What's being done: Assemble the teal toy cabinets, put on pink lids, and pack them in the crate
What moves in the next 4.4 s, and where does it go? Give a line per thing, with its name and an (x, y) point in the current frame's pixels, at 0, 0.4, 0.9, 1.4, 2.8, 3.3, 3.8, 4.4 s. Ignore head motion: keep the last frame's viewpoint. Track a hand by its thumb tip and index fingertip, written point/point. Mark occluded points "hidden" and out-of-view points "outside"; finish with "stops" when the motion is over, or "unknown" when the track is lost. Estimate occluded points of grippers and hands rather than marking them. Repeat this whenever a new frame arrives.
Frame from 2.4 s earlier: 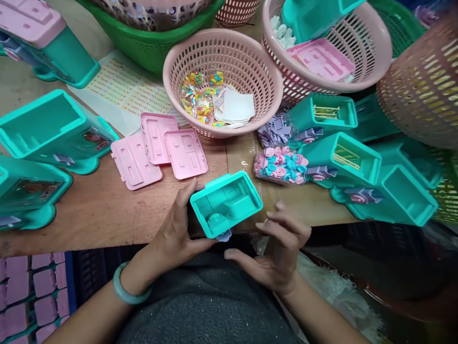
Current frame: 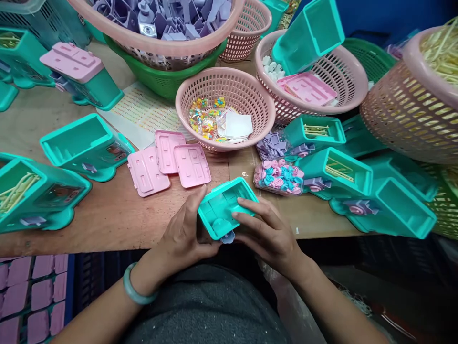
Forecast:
teal toy cabinet: (227, 208) (228, 212) (217, 200) (207, 209) (233, 214) stops
left hand: (221, 236)/(206, 188) (220, 242)/(201, 189) (211, 219)/(192, 176) (203, 215)/(191, 184) (240, 217)/(221, 193) (239, 220)/(221, 196) (243, 225)/(223, 198) (242, 225)/(221, 199)
right hand: (236, 231)/(232, 215) (234, 232)/(231, 221) (230, 215)/(241, 166) (208, 216)/(221, 174) (268, 233)/(264, 238) (262, 239)/(256, 243) (267, 246)/(261, 250) (265, 244)/(261, 251)

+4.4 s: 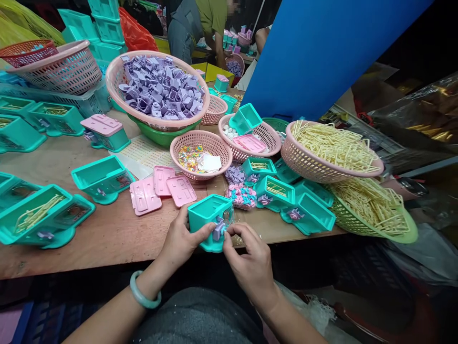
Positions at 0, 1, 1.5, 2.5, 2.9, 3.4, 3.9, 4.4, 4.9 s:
teal toy cabinet: (211, 221) (198, 219) stops
small accessory packet with white card: hidden hidden hidden (189, 153) (206, 166) (204, 156) (200, 157) (251, 165) (291, 166)
left hand: (215, 223)/(202, 212) (188, 191)/(188, 172) (188, 147)/(185, 144) (163, 152)/(164, 148) (210, 159)/(205, 153) (221, 148)/(212, 145) (206, 153)/(199, 141) (261, 159)/(247, 141) (299, 161)/(297, 149)
right hand: (228, 232)/(225, 236) (211, 176)/(208, 174) (201, 162)/(205, 163) (191, 148)/(188, 151) (215, 167)/(212, 161) (227, 151)/(225, 152) (245, 136)/(239, 137) (282, 164)/(275, 164) (331, 153)/(323, 145)

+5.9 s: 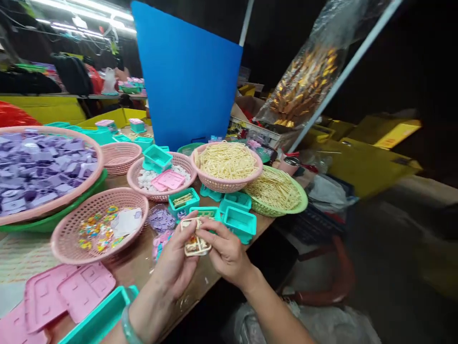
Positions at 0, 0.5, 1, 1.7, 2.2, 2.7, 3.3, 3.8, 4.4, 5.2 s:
small accessory packet with white card: (196, 237) (243, 243) (229, 239) hidden hidden hidden hidden hidden hidden hidden
pale yellow plastic parts frames: (196, 238) (243, 243) (229, 239) (116, 262) (144, 228) (149, 222) (142, 221) (143, 221) (191, 175) (166, 204)
left hand: (196, 218)/(199, 208) (245, 229)/(243, 222) (229, 218)/(234, 215) (101, 242)/(124, 233) (145, 214)/(146, 200) (152, 208)/(152, 197) (148, 209)/(150, 199) (151, 210)/(149, 199) (205, 167)/(194, 163) (152, 180)/(176, 178)
right hand: (212, 241)/(192, 231) (272, 196)/(267, 192) (288, 181)/(281, 184) (138, 272)/(105, 272) (199, 159)/(193, 153) (228, 154)/(222, 146) (208, 165)/(209, 160) (226, 143)/(228, 142) (213, 153)/(218, 151) (255, 151)/(253, 153)

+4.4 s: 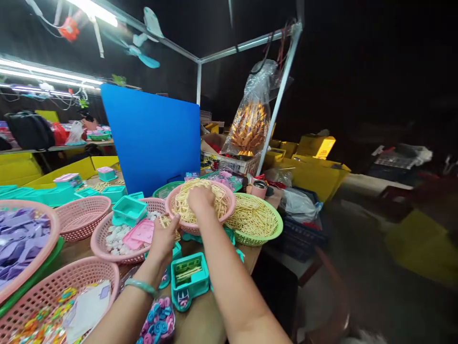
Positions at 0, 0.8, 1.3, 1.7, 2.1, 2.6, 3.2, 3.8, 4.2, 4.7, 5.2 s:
pale yellow plastic parts frames: (168, 226) (139, 275) outside outside outside outside outside outside outside outside outside
left hand: (181, 214)/(171, 212) (122, 247)/(150, 237) outside/(80, 326) outside outside outside outside outside outside outside outside
right hand: (188, 196)/(193, 193) (224, 190)/(223, 191) outside outside outside outside outside outside outside outside outside

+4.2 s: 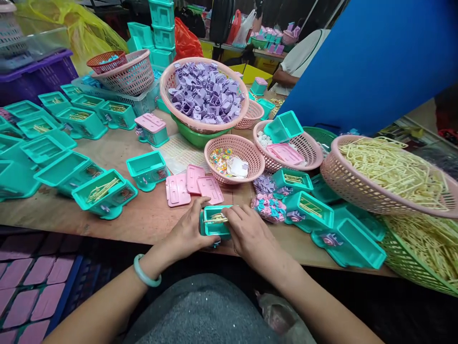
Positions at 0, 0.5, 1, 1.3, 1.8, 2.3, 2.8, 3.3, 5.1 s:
teal toy cabinet: (217, 223) (214, 224) (212, 224) (212, 224) (218, 226) (216, 226) (202, 230) (202, 233) hidden
pink plastic lid: (210, 189) (210, 189) (210, 189) (210, 189) (210, 189) (210, 189) (208, 191) (224, 181) (191, 231)
left hand: (218, 238)/(213, 203) (215, 238)/(212, 208) (211, 238)/(210, 207) (211, 238)/(209, 207) (213, 242)/(212, 208) (210, 241)/(211, 224) (196, 222)/(196, 212) (208, 195)/(200, 180) (180, 226)/(181, 207)
right hand: (229, 222)/(219, 216) (229, 220)/(223, 222) (216, 217)/(208, 212) (217, 220)/(208, 217) (223, 231)/(217, 204) (222, 211)/(217, 208) (207, 204)/(208, 195) (244, 194)/(230, 192) unknown

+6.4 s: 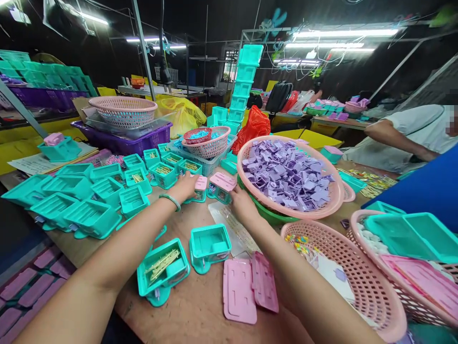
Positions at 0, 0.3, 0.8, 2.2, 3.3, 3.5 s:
teal toy cabinet: (210, 247) (210, 247) (251, 284) outside outside outside
left hand: (199, 190)/(198, 177) (205, 196)/(201, 178) (258, 260)/(250, 226) (276, 188)/(267, 181) outside outside/(264, 306)
right hand: (229, 198)/(227, 191) (220, 218)/(218, 198) (271, 284)/(256, 241) (280, 193)/(285, 192) outside outside

